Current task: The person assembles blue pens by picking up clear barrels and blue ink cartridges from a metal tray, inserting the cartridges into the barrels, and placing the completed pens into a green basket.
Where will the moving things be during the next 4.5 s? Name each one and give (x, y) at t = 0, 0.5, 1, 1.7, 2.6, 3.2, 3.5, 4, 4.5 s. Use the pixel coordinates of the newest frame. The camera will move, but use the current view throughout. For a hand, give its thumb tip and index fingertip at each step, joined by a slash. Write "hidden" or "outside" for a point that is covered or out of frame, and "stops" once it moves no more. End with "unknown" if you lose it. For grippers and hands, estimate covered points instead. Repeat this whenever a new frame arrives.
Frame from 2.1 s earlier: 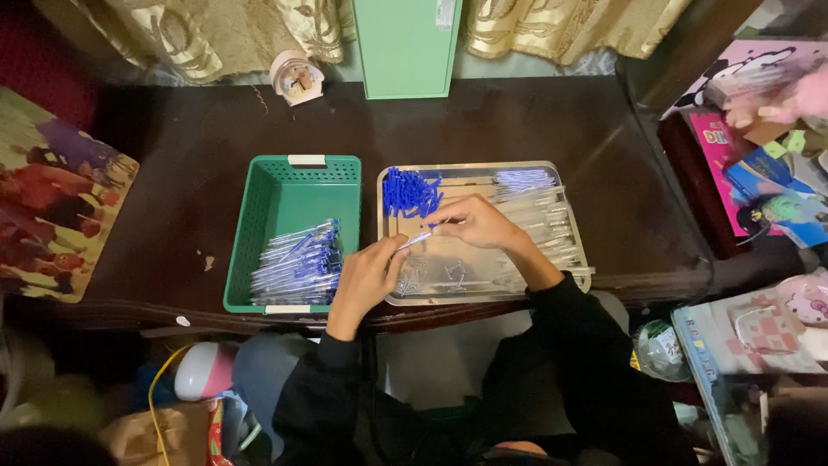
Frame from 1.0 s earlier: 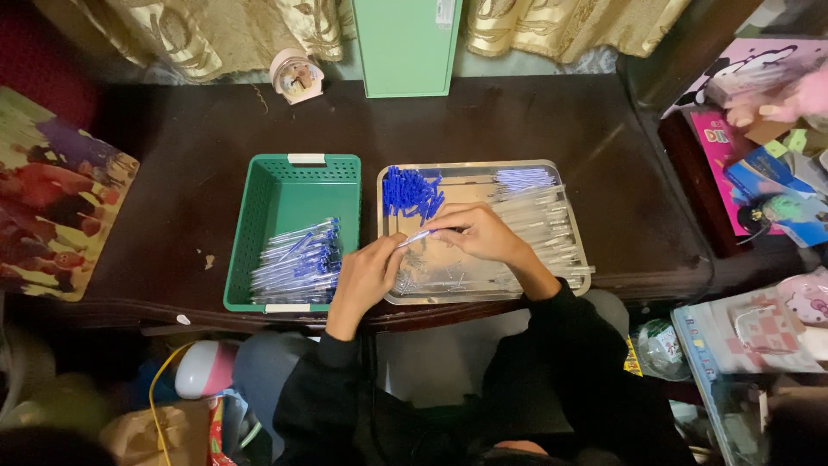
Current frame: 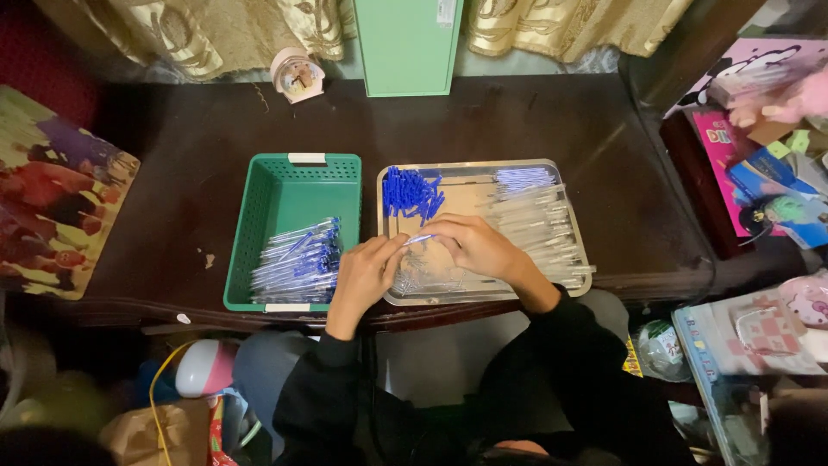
clear pen with blue ink: (410, 242) (410, 242) (409, 244) (322, 229) (304, 235) (303, 234) hidden hidden hidden
blue pen cap: (426, 237) (428, 235) (423, 239) (341, 221) hidden hidden hidden hidden hidden
left hand: (404, 248)/(407, 242) (405, 248)/(408, 244) (404, 249)/(408, 245) (326, 237)/(328, 227) (288, 271)/(297, 266) (284, 278)/(293, 272) (305, 259)/(317, 248) (487, 260)/(502, 240) (522, 242)/(532, 229)
right hand: (438, 237)/(421, 234) (439, 240)/(425, 225) (435, 241)/(424, 227) (482, 197)/(479, 188) (518, 182)/(516, 175) (525, 180)/(523, 175) (538, 177)/(537, 169) (549, 174)/(549, 166) (551, 173)/(551, 168)

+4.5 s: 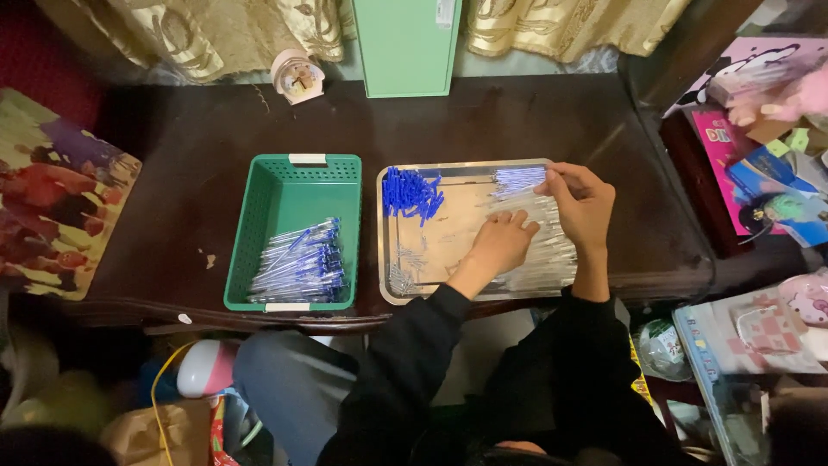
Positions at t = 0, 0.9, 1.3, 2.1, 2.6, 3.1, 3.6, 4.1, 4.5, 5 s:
clear pen barrel: hidden hidden hidden (507, 206) (441, 233) (406, 237) (387, 237) (395, 243) stops
left hand: (520, 241)/(530, 228) (515, 247)/(530, 233) (515, 236)/(530, 229) (500, 232)/(512, 210) (452, 235)/(449, 220) (411, 240)/(411, 221) (392, 236)/(390, 227) (400, 244)/(398, 237) stops
right hand: (547, 173)/(547, 167) (540, 177)/(541, 169) (540, 176)/(541, 169) (549, 176)/(550, 171) (486, 203)/(481, 193) (423, 257)/(412, 247) (423, 277)/(411, 265) (418, 269)/(411, 264) stops

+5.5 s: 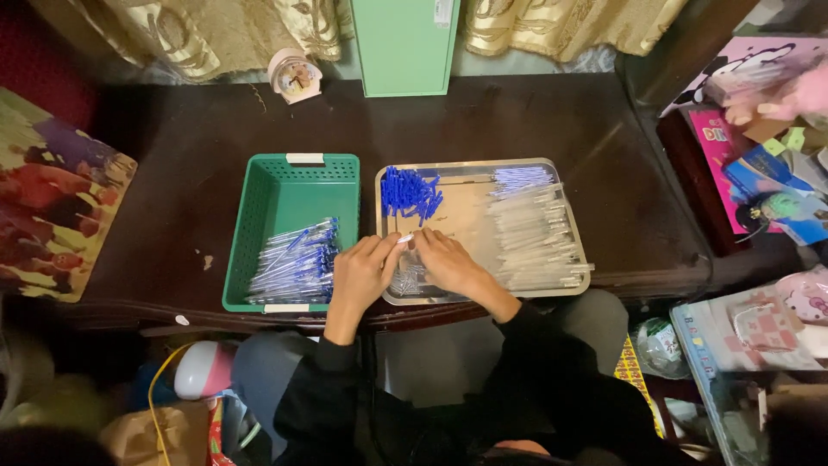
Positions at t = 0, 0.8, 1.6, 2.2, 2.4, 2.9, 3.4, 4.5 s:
right hand: (433, 273)/(416, 241) (425, 241)/(415, 230) (421, 244)/(415, 237) (421, 241)/(417, 234) (419, 242)/(413, 233) (420, 236)/(412, 221) (435, 223)/(427, 212) (510, 197)/(505, 190)

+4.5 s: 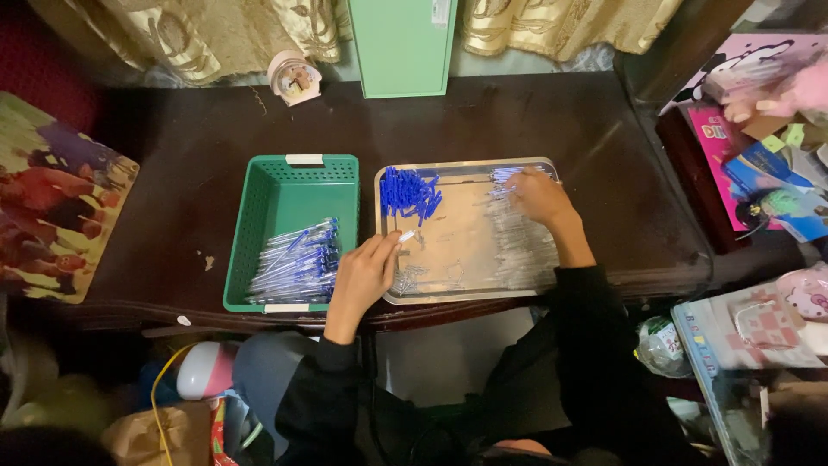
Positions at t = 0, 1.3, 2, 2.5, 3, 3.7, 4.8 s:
thin blue ink cartridge: hidden hidden hidden hidden (517, 170) (449, 229) (430, 239)
right hand: (510, 196)/(505, 189) (512, 191)/(510, 191) (514, 181)/(514, 181) (519, 187)/(517, 180) (528, 184)/(521, 174) (468, 228)/(439, 224) (442, 242)/(418, 242)

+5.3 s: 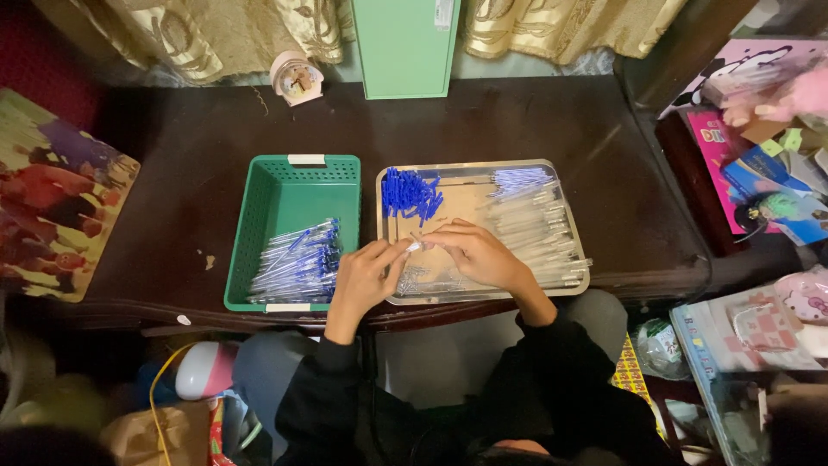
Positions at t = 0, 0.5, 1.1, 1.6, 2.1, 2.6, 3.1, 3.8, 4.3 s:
right hand: (445, 242)/(419, 242) (441, 246)/(418, 244) (433, 245)/(419, 246) (446, 192)/(429, 196) (436, 179)/(429, 169) (438, 184)/(431, 179) (435, 183)/(432, 183) (435, 183)/(436, 180) (439, 186)/(427, 185)

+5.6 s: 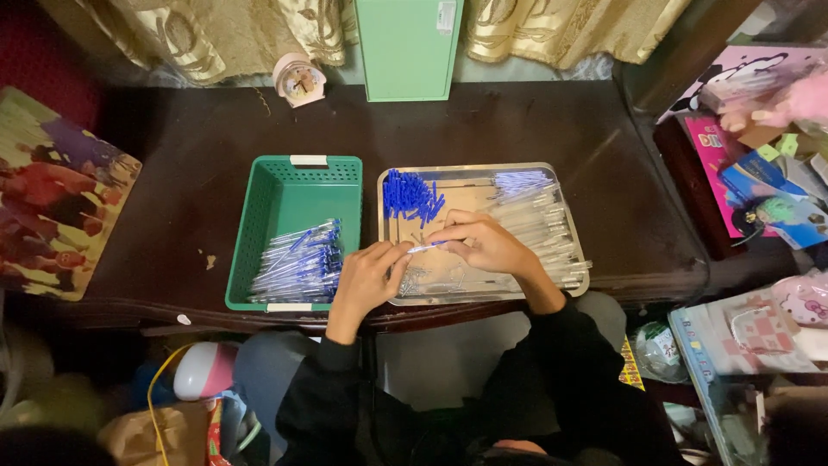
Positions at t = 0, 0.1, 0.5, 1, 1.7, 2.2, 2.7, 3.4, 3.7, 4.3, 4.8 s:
clear pen barrel: (410, 251) (410, 251) (409, 251) (408, 251) (404, 251) (401, 257) (394, 262) (370, 238) (318, 232) (305, 234) (302, 233)
blue pen cap: (440, 242) (441, 241) (431, 245) (425, 246) (416, 246) (409, 256) (399, 259) (387, 231) (339, 224) (328, 225) (328, 224)
left hand: (407, 253)/(414, 250) (406, 252)/(414, 249) (407, 252)/(414, 250) (408, 252)/(413, 248) (405, 254)/(409, 243) (407, 258)/(409, 251) (402, 260)/(398, 262) (380, 238)/(385, 232) (328, 232)/(331, 225) (314, 255)/(322, 250) (302, 262)/(314, 250)
right hand: (444, 246)/(429, 243) (445, 244)/(430, 241) (437, 248)/(426, 249) (431, 245)/(420, 248) (429, 244)/(418, 248) (414, 260)/(403, 250) (404, 265)/(396, 253) (469, 208)/(453, 205) (504, 184)/(483, 197) (491, 186)/(478, 199) (488, 189)/(479, 192)

